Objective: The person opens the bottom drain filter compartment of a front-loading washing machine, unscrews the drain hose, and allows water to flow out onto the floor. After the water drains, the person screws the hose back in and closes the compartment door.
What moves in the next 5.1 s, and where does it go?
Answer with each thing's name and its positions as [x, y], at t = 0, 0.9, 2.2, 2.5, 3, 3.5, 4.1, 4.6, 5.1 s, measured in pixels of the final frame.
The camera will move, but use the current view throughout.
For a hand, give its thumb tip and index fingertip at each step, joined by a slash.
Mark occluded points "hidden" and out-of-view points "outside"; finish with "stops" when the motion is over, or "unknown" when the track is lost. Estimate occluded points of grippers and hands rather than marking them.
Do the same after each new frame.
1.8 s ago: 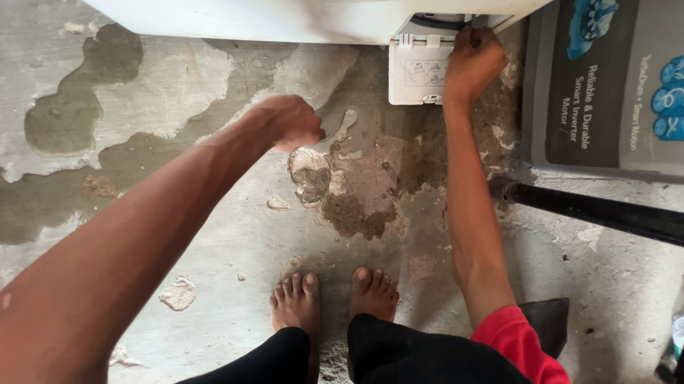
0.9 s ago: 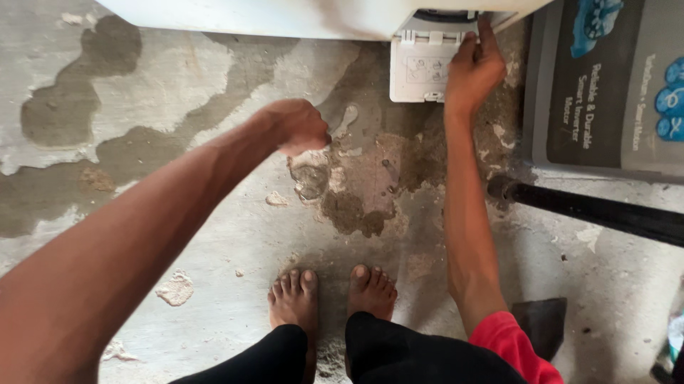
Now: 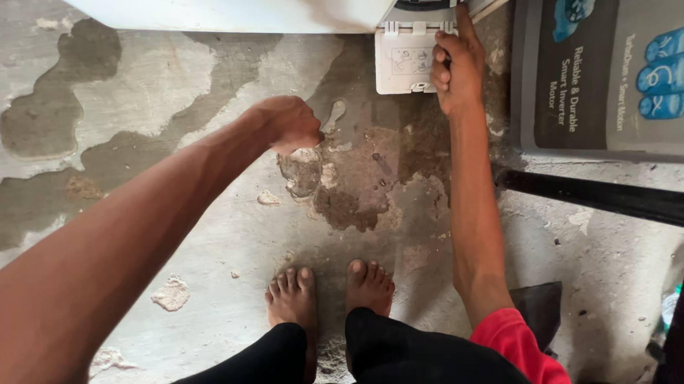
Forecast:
small white drain filter compartment door: [411, 63] [439, 17] [438, 28] [439, 33] [444, 8] stops
left hand: [290, 142]/[297, 138] [260, 115]/[274, 116] [265, 112]/[275, 112] [268, 116]/[278, 114] [267, 123]/[281, 123] [269, 119]/[279, 117] [254, 95]/[261, 94] [188, 73]/[217, 37] [139, 60]/[145, 52]
right hand: [442, 39]/[460, 1] [447, 54]/[471, 9] [434, 23]/[430, 26] [436, 21]/[426, 24] [407, 40]/[401, 44] [409, 57]/[394, 43] [378, 101]/[369, 72] [341, 12]/outside [422, 37]/[434, 23]

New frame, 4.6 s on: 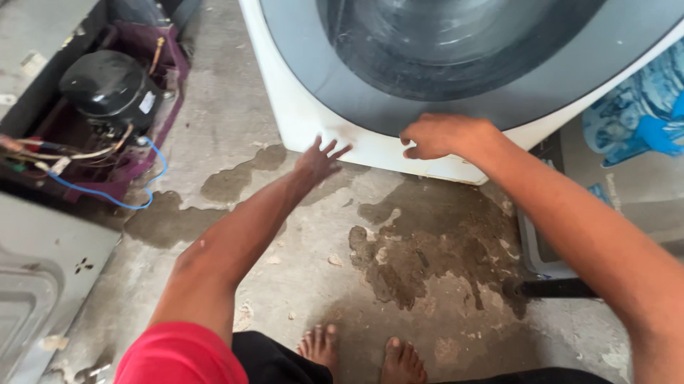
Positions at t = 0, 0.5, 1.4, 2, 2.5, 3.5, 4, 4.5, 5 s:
left hand: [313, 181]/[334, 168] [295, 169]/[299, 167] [243, 168]/[254, 123] [248, 154]/[245, 148] [246, 160]/[248, 156] [228, 121]/[220, 116] outside unknown
right hand: [409, 159]/[409, 146] [453, 188]/[461, 183] [526, 188]/[533, 180] [523, 176]/[528, 168] [512, 187]/[520, 183] [601, 110]/[598, 130] outside outside outside

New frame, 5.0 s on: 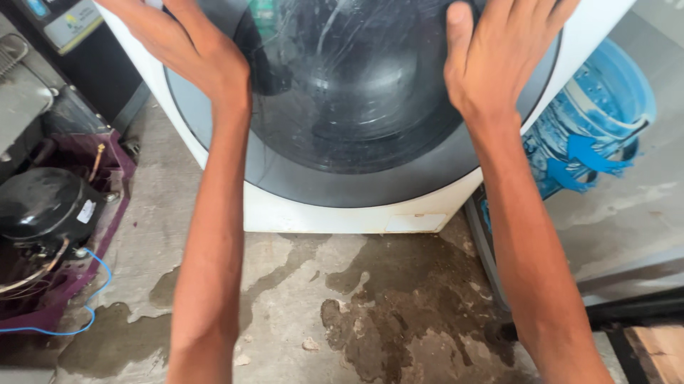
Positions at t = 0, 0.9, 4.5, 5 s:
left hand: outside [186, 8]/outside unknown
right hand: [454, 20]/outside [420, 51]/outside unknown

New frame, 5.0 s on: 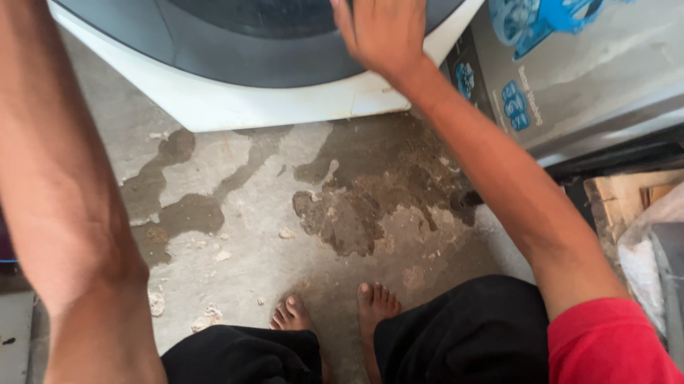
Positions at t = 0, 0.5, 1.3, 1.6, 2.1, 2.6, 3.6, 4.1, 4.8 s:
right hand: [339, 9]/outside [346, 137]/[338, 129] [316, 126]/[325, 122] [315, 129]/[330, 126] [303, 122]/[304, 117] [315, 126]/[322, 129] [307, 128]/[305, 123] [305, 130]/[302, 125] [290, 114]/[293, 106]

